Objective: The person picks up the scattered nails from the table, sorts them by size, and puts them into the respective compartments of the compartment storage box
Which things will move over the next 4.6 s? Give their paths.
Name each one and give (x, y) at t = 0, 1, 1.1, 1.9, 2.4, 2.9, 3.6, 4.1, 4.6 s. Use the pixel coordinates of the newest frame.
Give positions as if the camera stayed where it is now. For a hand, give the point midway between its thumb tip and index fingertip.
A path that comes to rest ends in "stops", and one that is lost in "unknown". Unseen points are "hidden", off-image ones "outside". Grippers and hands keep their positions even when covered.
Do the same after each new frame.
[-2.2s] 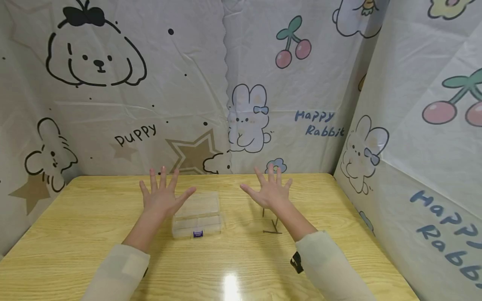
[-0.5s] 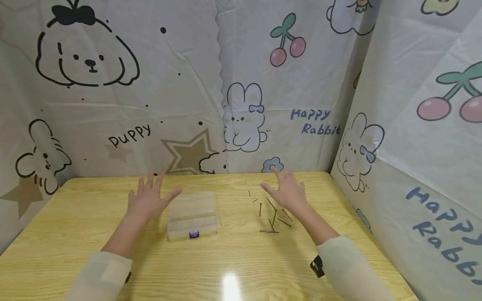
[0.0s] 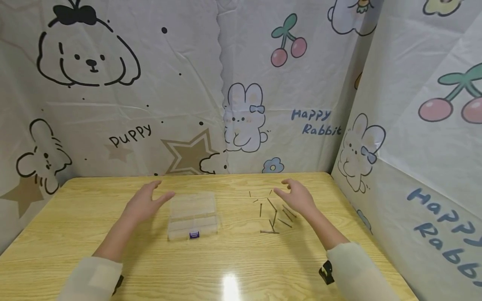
long metal nail: (290, 212) (290, 212) (290, 212) (288, 211) (289, 210) (284, 207) (271, 204) (259, 205) (247, 206)
left hand: (168, 186) (169, 214) (170, 215) (175, 221) (178, 221) stops
right hand: (277, 184) (291, 208) (291, 209) (292, 212) (292, 211) (287, 207) (274, 205) (264, 206) (253, 207)

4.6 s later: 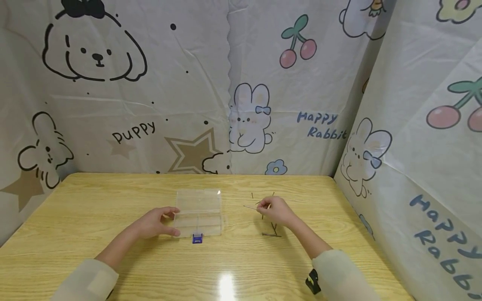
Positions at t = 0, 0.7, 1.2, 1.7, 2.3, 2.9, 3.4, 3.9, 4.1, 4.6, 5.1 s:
long metal nail: (251, 207) (238, 208) (227, 209) (215, 211) (202, 214) (191, 218) stops
right hand: (257, 208) (245, 208) (234, 209) (223, 211) (211, 213) (201, 217) (198, 218) stops

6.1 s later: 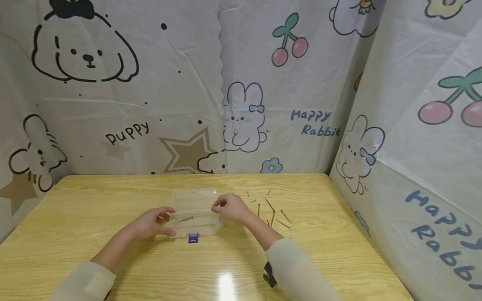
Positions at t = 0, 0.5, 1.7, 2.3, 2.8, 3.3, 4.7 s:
right hand: (213, 207) (232, 201) (272, 205) (273, 208) (272, 207) (275, 206) (265, 205)

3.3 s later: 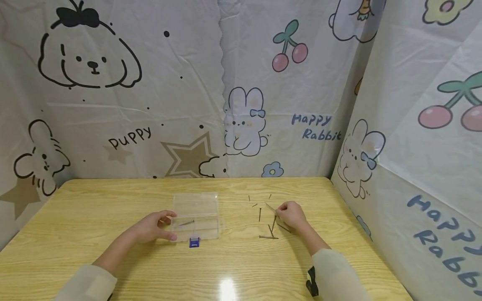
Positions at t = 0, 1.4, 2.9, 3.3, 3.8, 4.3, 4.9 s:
long metal nail: (271, 208) (262, 207) (241, 208) (234, 210) (229, 210) (225, 209) (215, 211)
right hand: (276, 210) (267, 209) (247, 209) (241, 210) (238, 210) (233, 210) (224, 211)

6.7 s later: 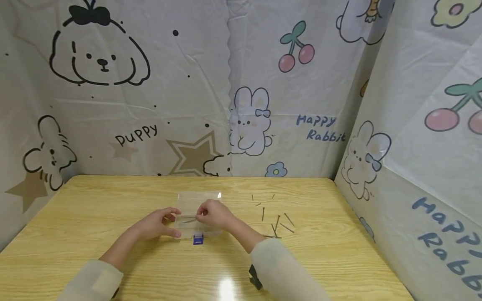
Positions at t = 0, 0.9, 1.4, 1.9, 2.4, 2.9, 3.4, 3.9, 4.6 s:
right hand: (199, 216) (195, 220) (195, 219) (194, 218) (197, 214) (207, 213) (222, 212) (240, 211) (261, 216)

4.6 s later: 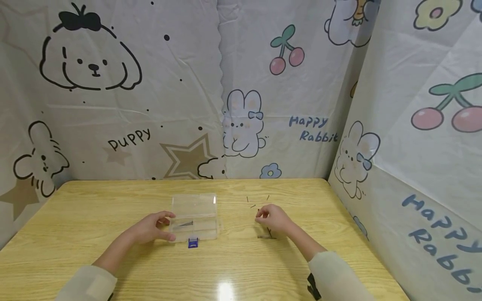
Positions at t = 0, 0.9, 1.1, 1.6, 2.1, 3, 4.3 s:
long metal nail: (272, 224) (272, 224) (272, 224) (272, 224) (272, 224) (268, 221) (259, 213)
right hand: (255, 217) (265, 214) (266, 213) (271, 214) (272, 215) (274, 218) (264, 211)

